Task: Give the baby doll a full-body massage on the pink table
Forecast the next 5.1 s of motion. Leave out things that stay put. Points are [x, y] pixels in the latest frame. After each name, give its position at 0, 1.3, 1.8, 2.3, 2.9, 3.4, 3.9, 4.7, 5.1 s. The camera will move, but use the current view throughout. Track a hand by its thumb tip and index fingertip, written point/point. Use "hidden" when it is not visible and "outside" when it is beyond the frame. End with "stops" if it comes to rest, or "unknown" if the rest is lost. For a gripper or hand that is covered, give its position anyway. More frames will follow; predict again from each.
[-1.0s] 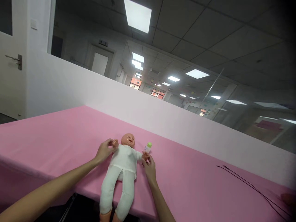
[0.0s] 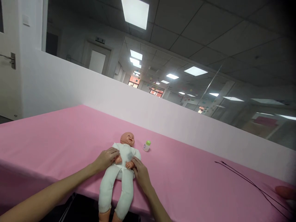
left hand: [117, 158]/[119, 158] [148, 135]/[150, 142] unknown
right hand: [134, 167]/[130, 160] [150, 148]/[149, 140] [146, 144]/[147, 138] [143, 144]/[143, 135] [132, 154]/[136, 152] [132, 153]/[137, 148] [128, 154]/[134, 151] [155, 167]/[157, 170] [147, 163]/[146, 160]

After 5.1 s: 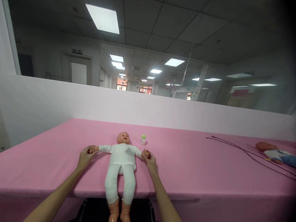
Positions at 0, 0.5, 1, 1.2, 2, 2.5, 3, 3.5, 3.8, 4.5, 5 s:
left hand: [97, 151]/[95, 148] [109, 155]/[111, 149] [117, 137]/[115, 142] [114, 143]/[114, 141] [114, 141]/[114, 144] [110, 152]/[109, 153] [115, 140]/[112, 146] [112, 151]/[112, 151] [114, 142]/[112, 148] [111, 151]/[112, 150] [114, 140]/[112, 145]
right hand: [143, 153]/[143, 151] [136, 159]/[135, 156] [135, 137]/[133, 142] [134, 143]/[134, 144] [134, 143]/[135, 148] [135, 155]/[135, 154] [134, 143]/[134, 149] [134, 153]/[134, 153] [135, 144]/[134, 148] [134, 152]/[134, 151] [134, 144]/[134, 148]

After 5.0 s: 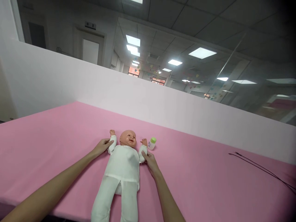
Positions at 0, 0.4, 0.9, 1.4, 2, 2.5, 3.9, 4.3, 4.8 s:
left hand: [115, 141]/[112, 146] [109, 156]/[110, 153] [97, 140]/[90, 131] [98, 151]/[101, 148] [120, 150]/[126, 141] [152, 134]/[157, 141] [127, 161]/[123, 149] [116, 180]/[114, 163] [117, 162]/[112, 151]
right hand: [141, 151]/[140, 155] [140, 164]/[140, 162] unknown

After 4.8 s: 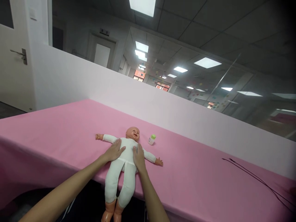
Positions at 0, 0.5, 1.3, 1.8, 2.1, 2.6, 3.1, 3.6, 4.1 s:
left hand: [125, 147]/[120, 140] [132, 147]/[129, 140] [129, 146]/[125, 139] [131, 150]/[129, 143] [113, 166]/[114, 157] [99, 216]/[106, 213] [101, 208]/[108, 198] [124, 148]/[125, 146] [97, 193]/[103, 185]
right hand: [135, 147]/[138, 143] [131, 147]/[133, 142] [135, 147]/[138, 144] [130, 151]/[131, 145] [145, 154]/[149, 149] [155, 160]/[157, 164] [162, 153]/[160, 157] [135, 145]/[137, 151] [161, 145]/[160, 150]

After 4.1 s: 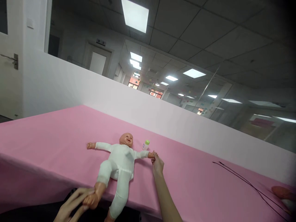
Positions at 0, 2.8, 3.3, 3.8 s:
right hand: [154, 149]/[153, 154] [149, 151]/[150, 155] [134, 152]/[134, 154] [149, 151]/[149, 153]

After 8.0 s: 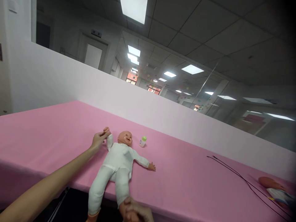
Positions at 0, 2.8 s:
left hand: [111, 131]/[109, 135] [112, 137]/[107, 139]
right hand: [129, 214]/[125, 197] [122, 183]/[121, 171]

